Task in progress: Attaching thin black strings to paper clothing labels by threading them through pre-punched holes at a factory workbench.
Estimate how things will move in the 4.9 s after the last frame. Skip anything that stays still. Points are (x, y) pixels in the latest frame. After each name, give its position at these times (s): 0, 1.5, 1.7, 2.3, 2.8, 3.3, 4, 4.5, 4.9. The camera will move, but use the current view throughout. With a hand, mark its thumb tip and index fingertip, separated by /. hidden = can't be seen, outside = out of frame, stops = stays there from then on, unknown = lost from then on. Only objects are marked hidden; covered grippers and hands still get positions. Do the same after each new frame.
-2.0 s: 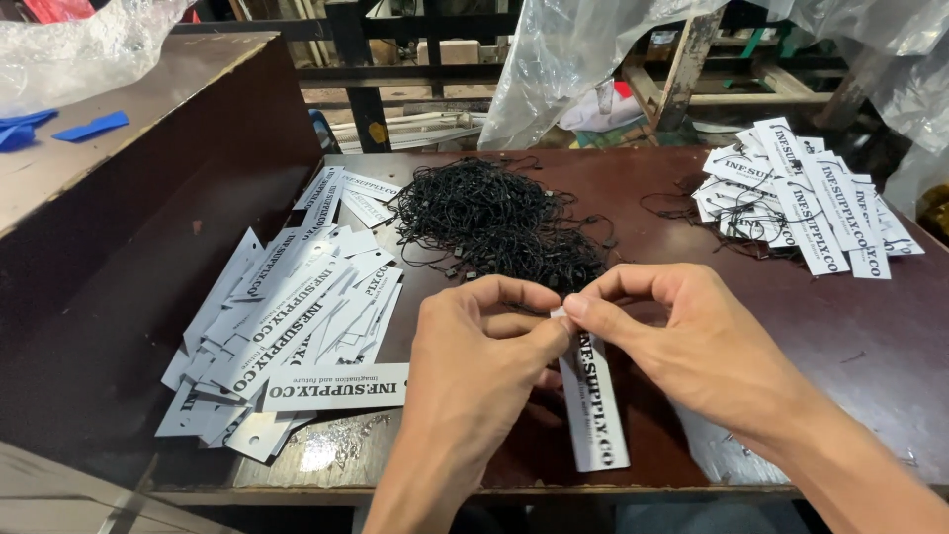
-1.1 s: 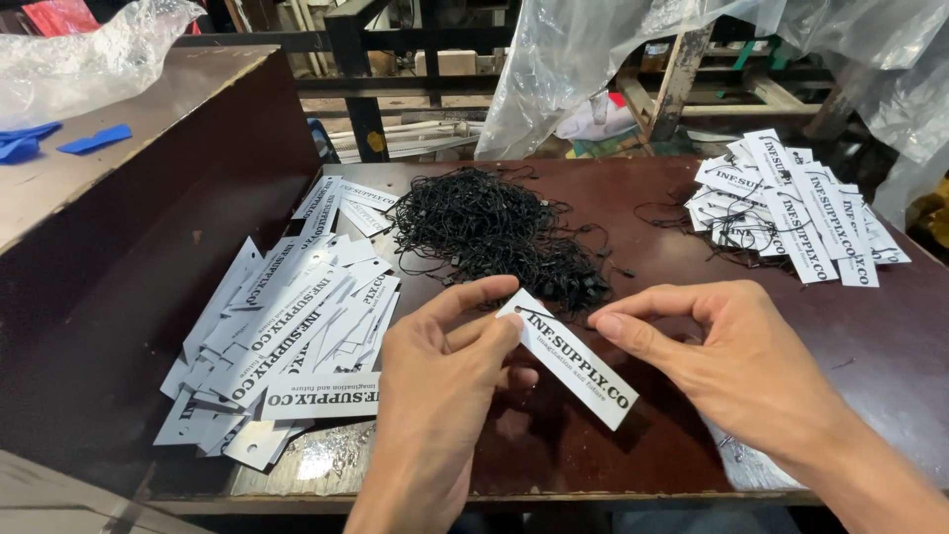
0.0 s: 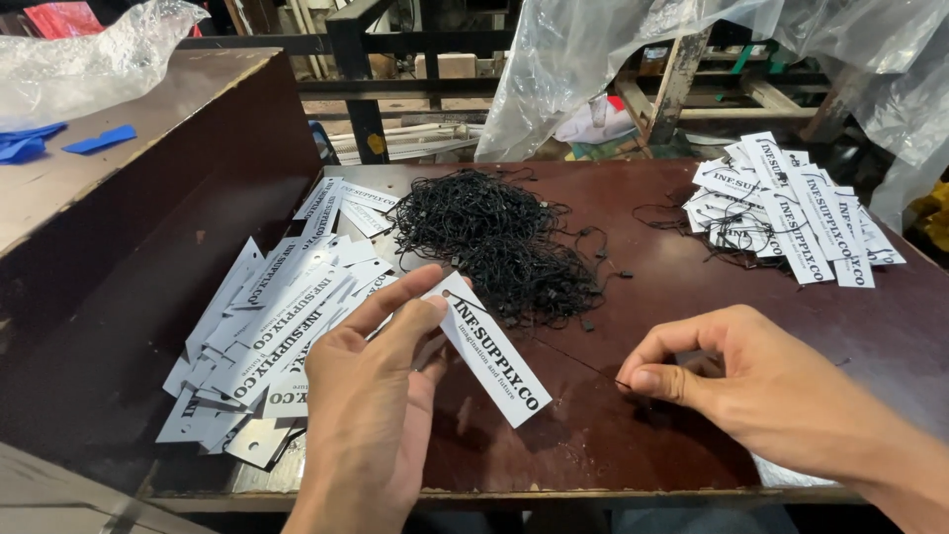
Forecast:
white printed clothing label: (486, 350) (492, 363) (500, 387) (493, 350) (537, 380) (552, 404) (503, 365) (515, 347) (620, 301)
thin black string: (541, 343) (477, 365) (475, 369) (470, 357) (496, 368) (505, 391) (468, 395) (482, 355) (574, 297)
left hand: (454, 293)/(453, 263) (442, 304)/(433, 295) (455, 321)/(451, 307) (440, 307)/(433, 302) (468, 339)/(447, 335) (493, 348)/(479, 316) (473, 325)/(453, 280) (485, 293)/(457, 251) (587, 255)/(551, 212)
right hand: (619, 370)/(621, 398) (600, 397)/(588, 398) (567, 335)/(522, 289) (546, 305)/(514, 311) (530, 380)/(513, 380) (567, 341)/(510, 309) (551, 274)/(509, 284) (552, 346)/(528, 329) (666, 301)/(647, 309)

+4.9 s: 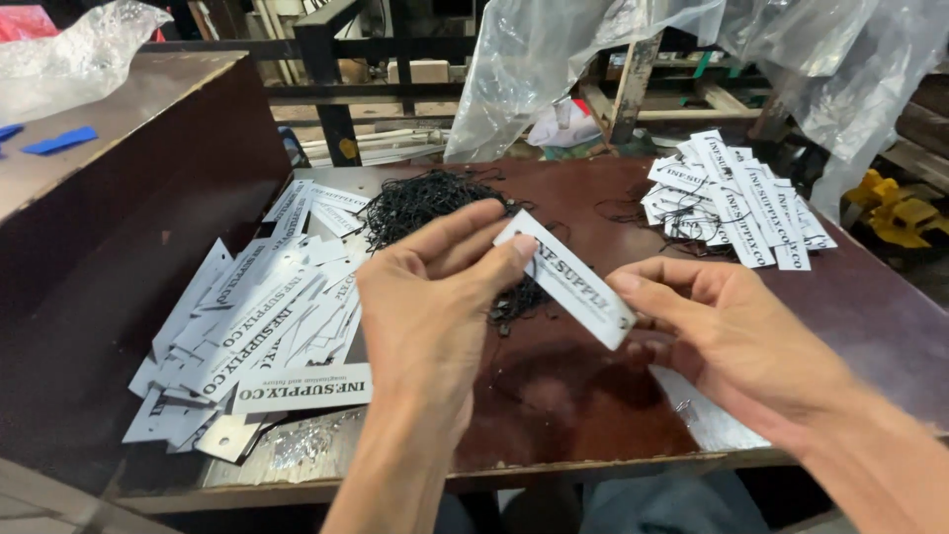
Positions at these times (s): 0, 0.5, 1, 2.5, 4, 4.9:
white printed clothing label: (566, 279) (685, 208) (760, 197) (763, 206) stops
white printed clothing label: hidden hidden hidden (304, 269) (384, 367) (356, 307)
thin black string: hidden hidden hidden hidden (475, 268) (489, 243)
left hand: (539, 241)/(509, 204) (549, 236)/(506, 210) (340, 322)/(343, 300) (299, 292)/(294, 274) (395, 328)/(395, 305) (424, 253)/(429, 244)
right hand: (618, 285)/(602, 294) (734, 248)/(708, 237) (778, 191)/(793, 186) (544, 277)/(539, 259) (470, 258)/(474, 273) (548, 239)/(554, 223)

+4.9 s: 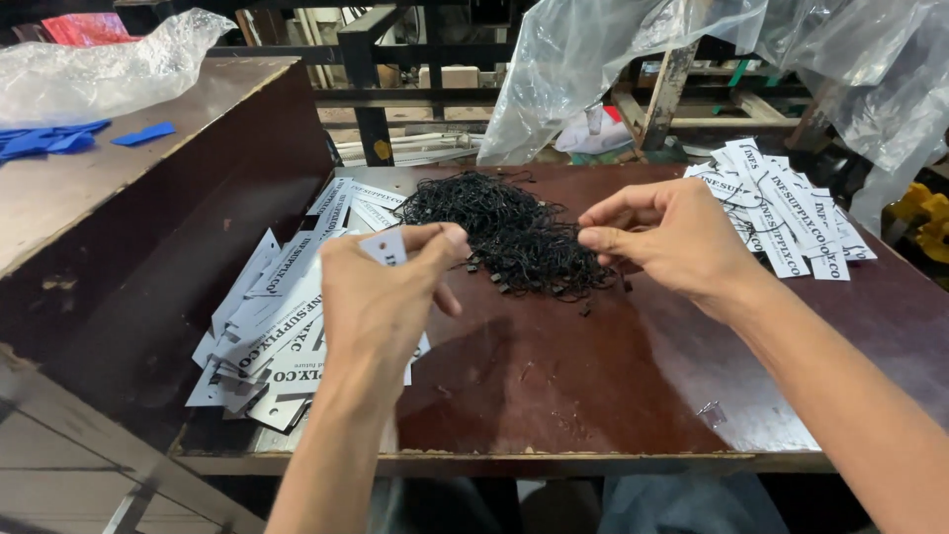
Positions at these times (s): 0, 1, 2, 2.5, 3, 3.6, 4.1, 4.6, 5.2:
white printed clothing label: (397, 291) (220, 310) (384, 308) (468, 348) (490, 356) (486, 344) (515, 331) stops
thin black string: (522, 237) (411, 251) (472, 257) (521, 283) (565, 285) (565, 289) (559, 294) stops
left hand: (462, 242)/(466, 235) (277, 222)/(285, 229) (441, 238)/(437, 229) (518, 267)/(520, 272) (485, 310)/(482, 301) (516, 282)/(513, 304) (541, 277)/(521, 274) (539, 280)/(520, 270) (542, 286)/(522, 284)
right hand: (578, 236)/(584, 221) (592, 227)/(579, 240) (498, 275)/(489, 269) (512, 288)/(488, 275) (559, 272)/(557, 286) (558, 261)/(545, 279) (546, 263)/(539, 286) (543, 272)/(528, 301) (541, 270)/(536, 293)

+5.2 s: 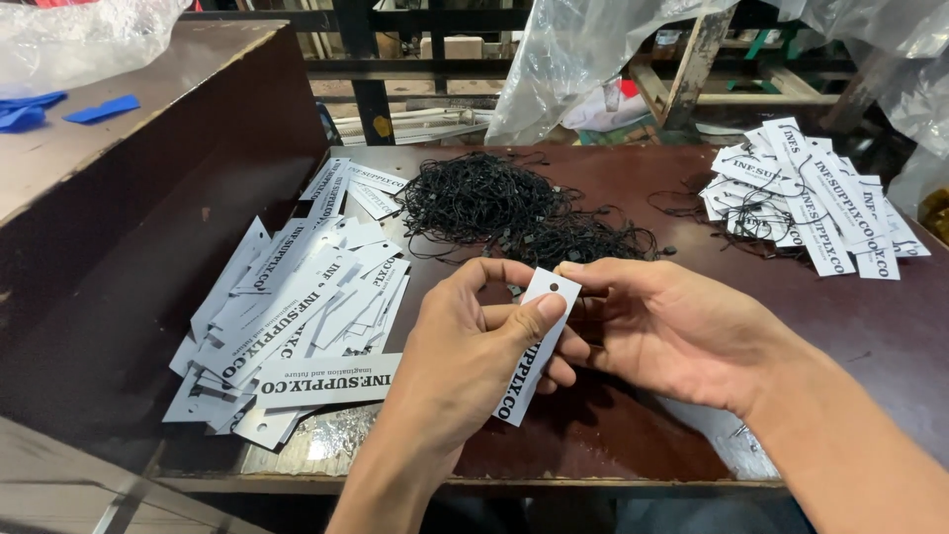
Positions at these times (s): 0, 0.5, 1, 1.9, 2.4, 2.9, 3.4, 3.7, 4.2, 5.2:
white printed clothing label: (535, 347) (535, 364) (540, 384) (551, 376) (564, 399) (533, 339) (509, 310) (526, 283) (558, 297) (887, 238)
thin black string: (580, 301) (585, 323) (561, 320) (541, 301) (550, 329) (548, 326) (579, 308) (599, 295) (565, 295) hidden
left hand: (564, 293)/(540, 289) (572, 303)/(542, 302) (567, 314)/(553, 322) (565, 328)/(545, 291) (553, 340)/(537, 310) (499, 301)/(475, 280) (476, 282)/(450, 238) (481, 247)/(460, 212) (526, 258)/(516, 224) (461, 309)/(471, 299)
right hand: (561, 271)/(555, 299) (560, 295)/(541, 321) (539, 304)/(546, 356) (532, 304)/(542, 326) (564, 336)/(577, 367) (604, 373)/(633, 351) (670, 356)/(683, 333) (683, 344)/(695, 342) (595, 327)/(594, 331) (885, 208)/(908, 197)

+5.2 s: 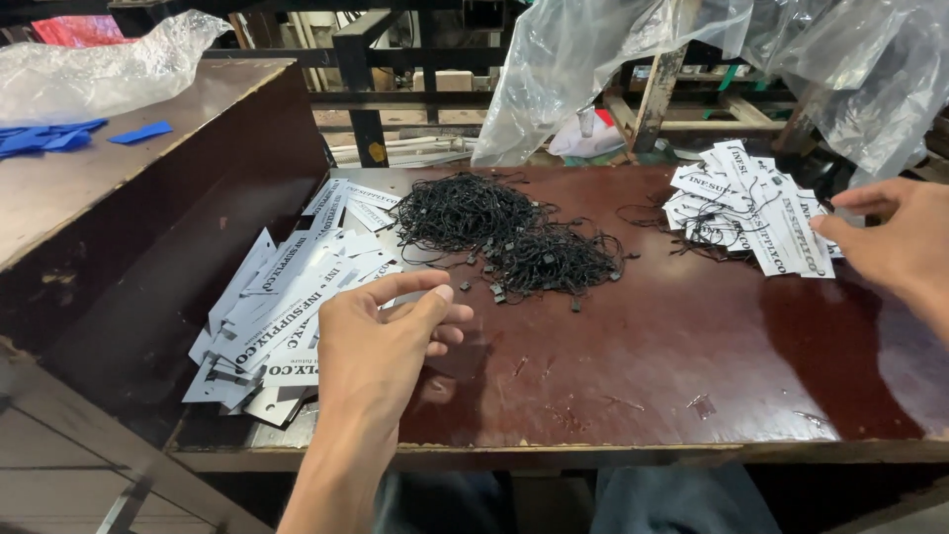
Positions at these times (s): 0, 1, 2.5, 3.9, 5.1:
white printed clothing label: hidden (324, 275) (324, 273) (427, 322) (553, 370)
thin black string: hidden (592, 288) (587, 279) (592, 272) (581, 311)
left hand: (446, 292)/(455, 285) (312, 295)/(307, 260) (337, 233)/(330, 234) (443, 269)/(436, 273) (573, 311)/(561, 299)
right hand: (817, 215)/(836, 206) (608, 297)/(596, 285) (604, 272)/(595, 270) (624, 263)/(619, 275) (585, 312)/(563, 307)

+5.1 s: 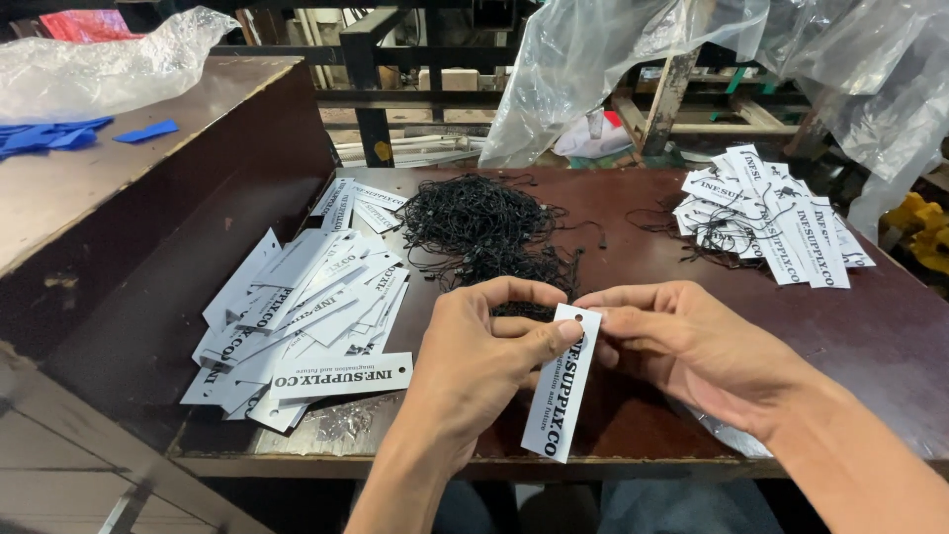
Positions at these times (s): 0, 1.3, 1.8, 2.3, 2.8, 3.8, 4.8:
white printed clothing label: (562, 383) (570, 378) (582, 368) (607, 355) (637, 379) (537, 359) (476, 328)
thin black string: (590, 320) (573, 314) (572, 312) (577, 302) (599, 323) (562, 333) (545, 340)
left hand: (584, 323)/(571, 310) (580, 323)/(574, 318) (569, 313)/(558, 311) (540, 278)/(556, 307) (484, 250)/(481, 244) (507, 315)/(499, 315) (431, 294)/(418, 285)
right hand: (595, 321)/(571, 315) (565, 302)/(571, 332) (576, 314)/(557, 299) (596, 312)/(579, 302) (617, 333)/(605, 323) (618, 345)/(601, 340) (627, 373)/(615, 372)

